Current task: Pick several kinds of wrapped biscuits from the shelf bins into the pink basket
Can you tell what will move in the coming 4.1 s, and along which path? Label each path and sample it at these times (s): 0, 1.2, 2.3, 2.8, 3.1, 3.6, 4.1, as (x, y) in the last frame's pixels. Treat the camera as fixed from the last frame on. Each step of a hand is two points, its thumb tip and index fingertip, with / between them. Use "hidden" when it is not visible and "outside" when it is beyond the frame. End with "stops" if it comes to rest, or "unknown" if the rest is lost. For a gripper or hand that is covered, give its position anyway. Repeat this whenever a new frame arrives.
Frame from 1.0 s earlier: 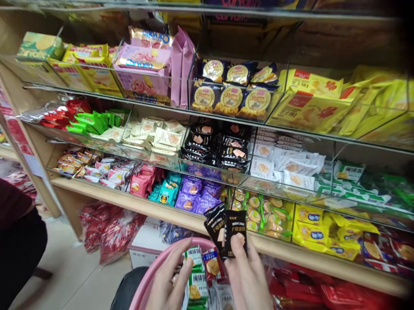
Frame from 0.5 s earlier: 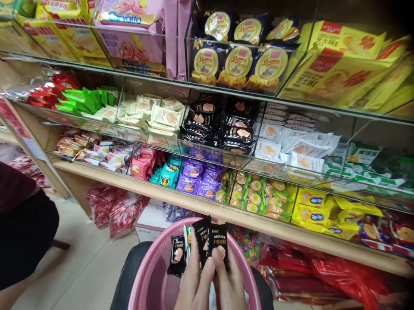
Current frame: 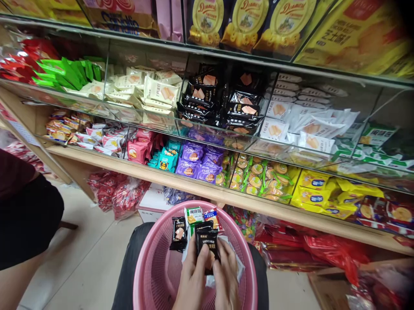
bunch of black biscuit packets: (206, 246) (198, 277) (177, 267) (181, 232) (182, 226) stops
left hand: (202, 248)/(196, 233) (180, 288)/(198, 259) (168, 285)/(183, 240) (178, 227)/(184, 210) (183, 231)/(186, 207) (182, 233)/(184, 206) (183, 236)/(187, 208)
right hand: (220, 259)/(219, 238) (188, 281)/(186, 269) (173, 269)/(172, 254) unknown

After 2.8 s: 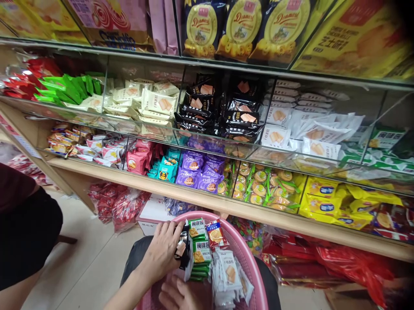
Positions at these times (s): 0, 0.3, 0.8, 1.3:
left hand: (179, 243)/(185, 224) (185, 247)/(187, 220) (183, 249)/(186, 219) (185, 252)/(188, 221)

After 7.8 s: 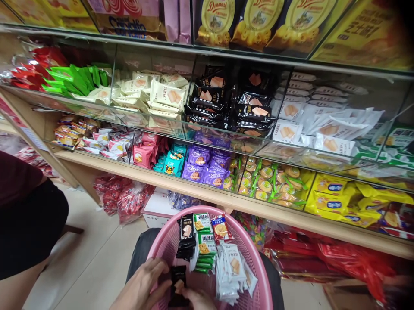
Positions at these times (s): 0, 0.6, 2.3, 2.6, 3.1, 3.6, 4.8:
bunch of black biscuit packets: (179, 285) (178, 280) (171, 269) (173, 244) (185, 230) (188, 227) (174, 253)
left hand: (171, 279)/(170, 277) (177, 287)/(169, 292) (166, 281)/(172, 242) (169, 256)/(177, 222) (182, 242)/(190, 215) (184, 242)/(191, 210) (171, 261)/(178, 224)
right hand: (179, 285)/(176, 291) (181, 286)/(180, 286) (189, 274)/(184, 268) (209, 231)/(199, 218) (200, 227)/(193, 211) (204, 227)/(196, 212) (219, 261)/(215, 244)

